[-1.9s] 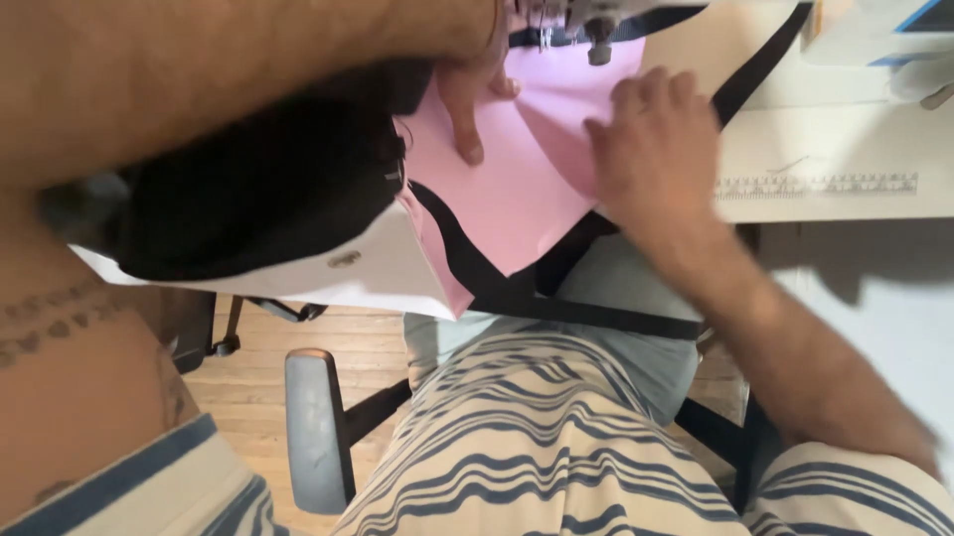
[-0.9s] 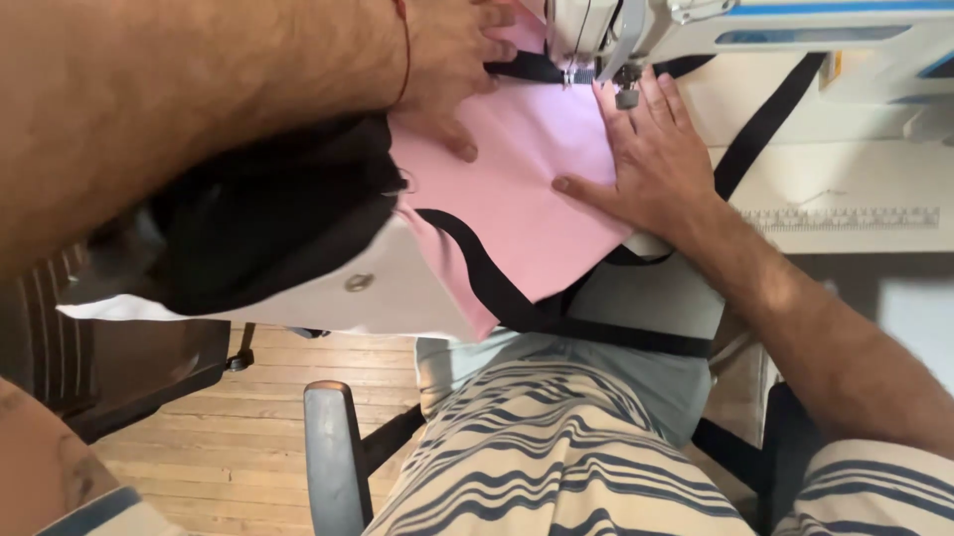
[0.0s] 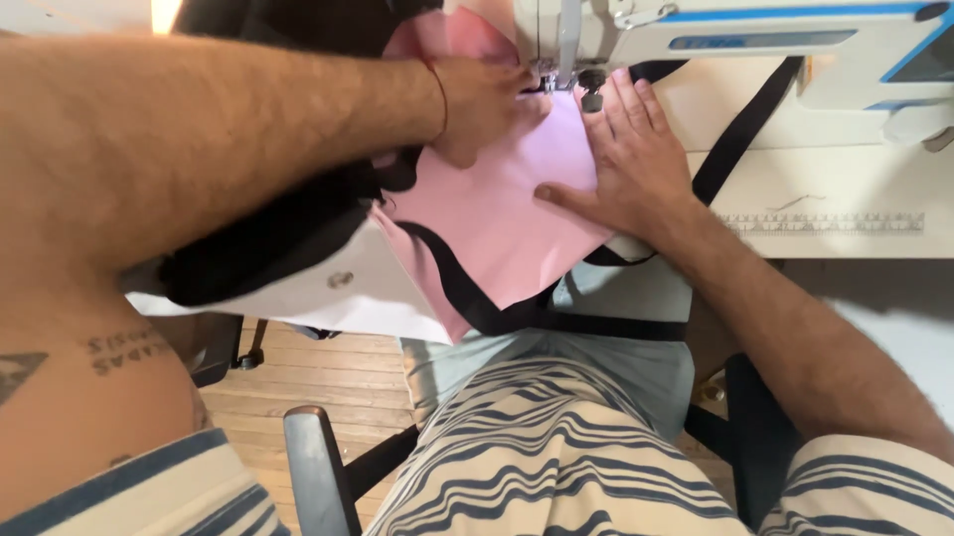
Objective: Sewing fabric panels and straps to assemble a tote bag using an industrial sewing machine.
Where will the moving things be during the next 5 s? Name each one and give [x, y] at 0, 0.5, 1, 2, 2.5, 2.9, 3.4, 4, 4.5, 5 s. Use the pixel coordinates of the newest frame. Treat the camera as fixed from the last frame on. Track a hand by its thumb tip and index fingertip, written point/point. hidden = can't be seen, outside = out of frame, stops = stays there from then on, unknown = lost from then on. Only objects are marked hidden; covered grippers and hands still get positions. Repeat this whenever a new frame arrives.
pink, white and black tote bag with straps: [447, 201] [465, 175] [461, 184] [447, 194] [448, 197] [448, 191] [446, 200] [453, 198] stops
left hand: [472, 153]/[542, 96] [461, 145]/[525, 78] [481, 156]/[530, 90] [483, 155]/[531, 84] [485, 159]/[529, 81] [487, 155]/[532, 79] [491, 169]/[533, 90] [499, 164]/[540, 84] [502, 170]/[542, 94] [504, 164]/[545, 87]
right hand: [540, 197]/[591, 85] [610, 152]/[649, 88] [802, 176]/[864, 122] [836, 152]/[892, 88] [840, 165]/[900, 110] [832, 170]/[893, 119] [851, 173]/[890, 114] [850, 182]/[902, 134] [861, 181]/[895, 123] [863, 183]/[911, 129]

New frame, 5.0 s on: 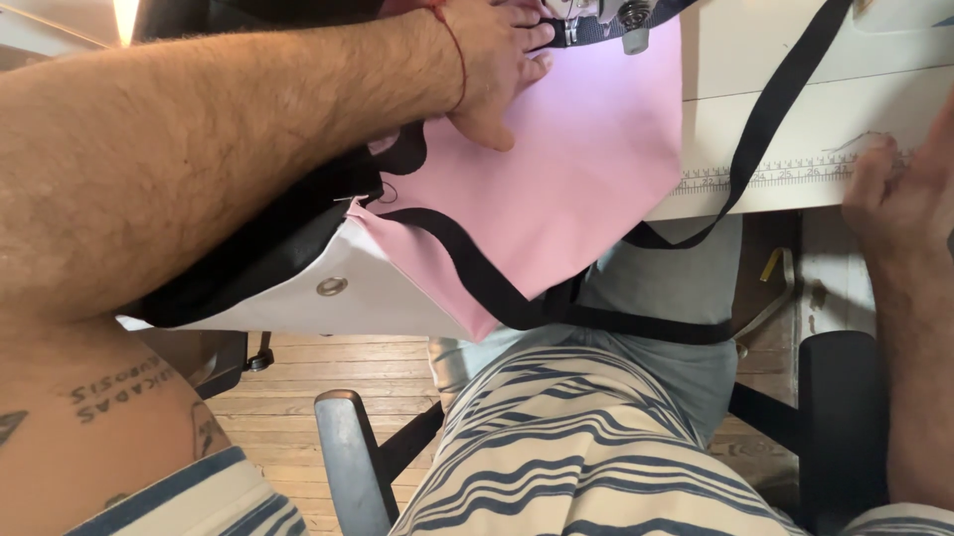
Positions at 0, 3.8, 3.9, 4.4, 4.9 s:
pink, white and black tote bag with straps: [450, 176] [343, 69] [424, 76] [433, 73] [443, 50]
left hand: [502, 138]/[542, 49] [572, 114]/[548, 65] [527, 198]/[514, 160] [519, 214]/[525, 159] [549, 119]/[525, 94]
right hand: [882, 143]/[940, 82] [615, 99]/[623, 83] [666, 40]/[657, 33] outside [736, 20]/[727, 66]

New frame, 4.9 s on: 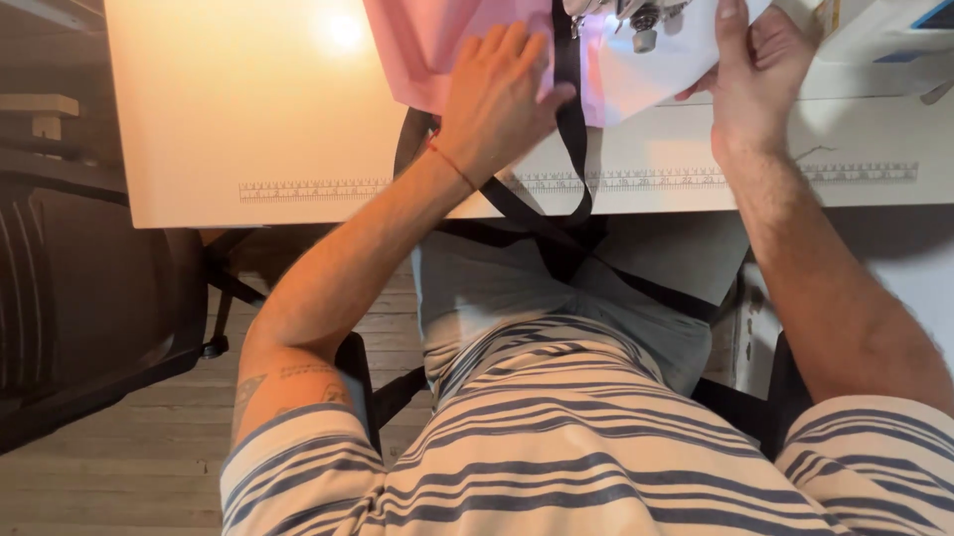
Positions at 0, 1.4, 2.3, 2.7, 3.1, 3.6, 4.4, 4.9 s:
pink, white and black tote bag with straps: [462, 30] [472, 21] outside outside outside outside outside outside
left hand: [562, 97]/[539, 74] [564, 138]/[587, 81] [573, 176]/[588, 134] [576, 178]/[587, 130] [577, 182]/[585, 134] [578, 184]/[589, 134] [577, 180]/[585, 127] [578, 45]/outside
right hand: [736, 6]/[726, 50] [609, 103]/[611, 57] [622, 118]/[627, 95] [659, 121]/[643, 108] [644, 121]/[655, 107] [714, 142]/[729, 127] [644, 124]/[656, 74] [590, 145]/[592, 76]

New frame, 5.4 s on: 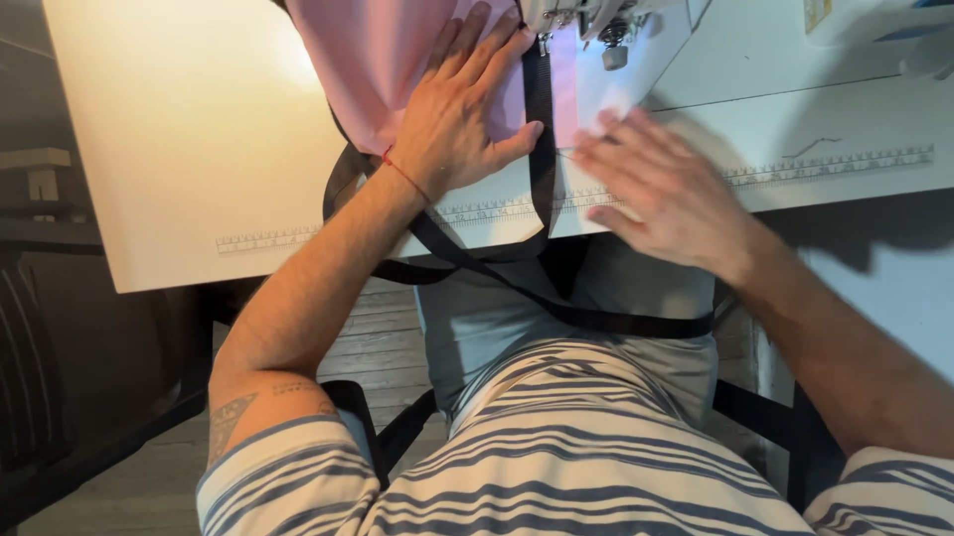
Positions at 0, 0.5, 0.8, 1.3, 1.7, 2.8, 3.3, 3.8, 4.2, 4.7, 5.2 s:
pink, white and black tote bag with straps: [410, 52] [397, 47] [392, 58] [394, 50] [400, 63] [379, 85] stops
right hand: [586, 217]/[574, 152] [858, 147]/[908, 92] [854, 149]/[897, 94] [828, 178]/[902, 91] [806, 201]/[882, 108] [571, 215]/[575, 130] [574, 211]/[577, 114] [855, 185]/[885, 136] [852, 215]/[873, 174] [856, 209]/[881, 159] unknown

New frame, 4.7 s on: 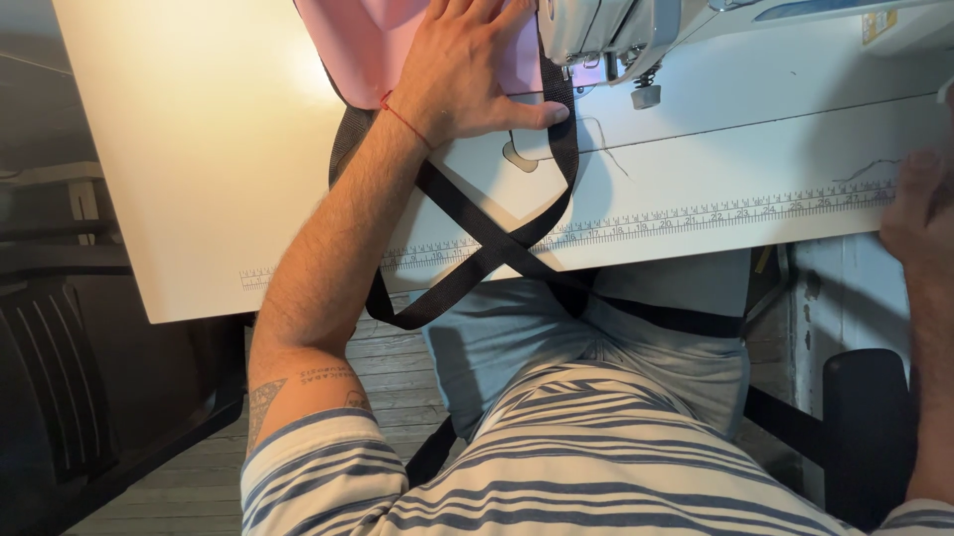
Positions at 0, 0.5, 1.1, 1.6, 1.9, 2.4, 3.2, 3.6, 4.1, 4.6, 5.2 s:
pink, white and black tote bag with straps: [385, 42] [386, 43] [397, 22] [386, 20] [331, 87] [303, 107] [336, 116] [349, 98] [330, 105] [325, 115] [327, 113]
left hand: [553, 115]/outside [554, 111]/outside [541, 83]/outside [502, 85]/[495, 16] [519, 131]/[465, 59] [552, 185]/[534, 115] [589, 188]/[522, 98] [593, 185]/[524, 94] stops

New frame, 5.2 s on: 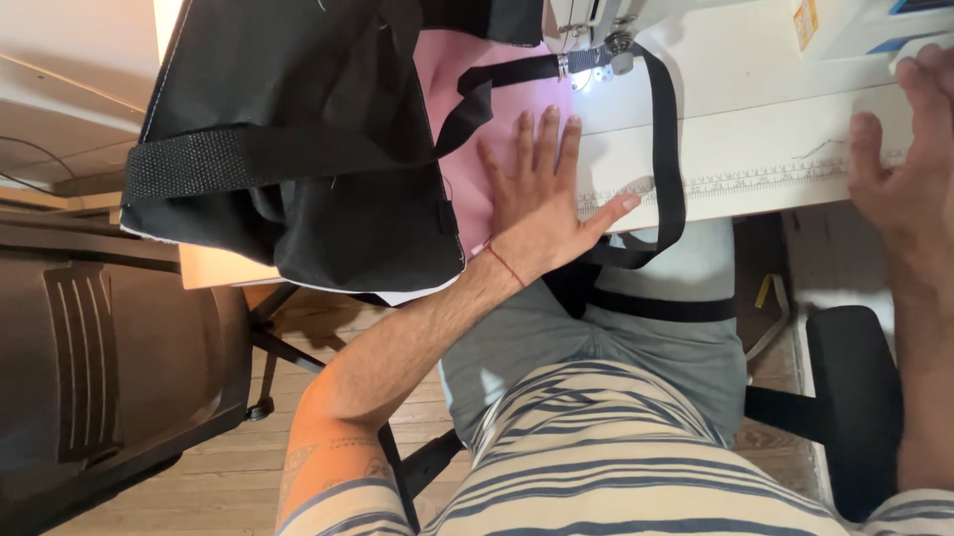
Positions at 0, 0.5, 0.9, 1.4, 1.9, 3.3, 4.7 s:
pink, white and black tote bag with straps: [365, 141] [364, 139] [372, 146] [372, 140] [372, 140] [378, 142] [392, 144]
right hand: [871, 124]/[905, 84] [886, 121]/[889, 95] [879, 111]/[926, 59] [872, 125]/[876, 96] [862, 96]/[895, 59] [858, 107]/[891, 72] unknown

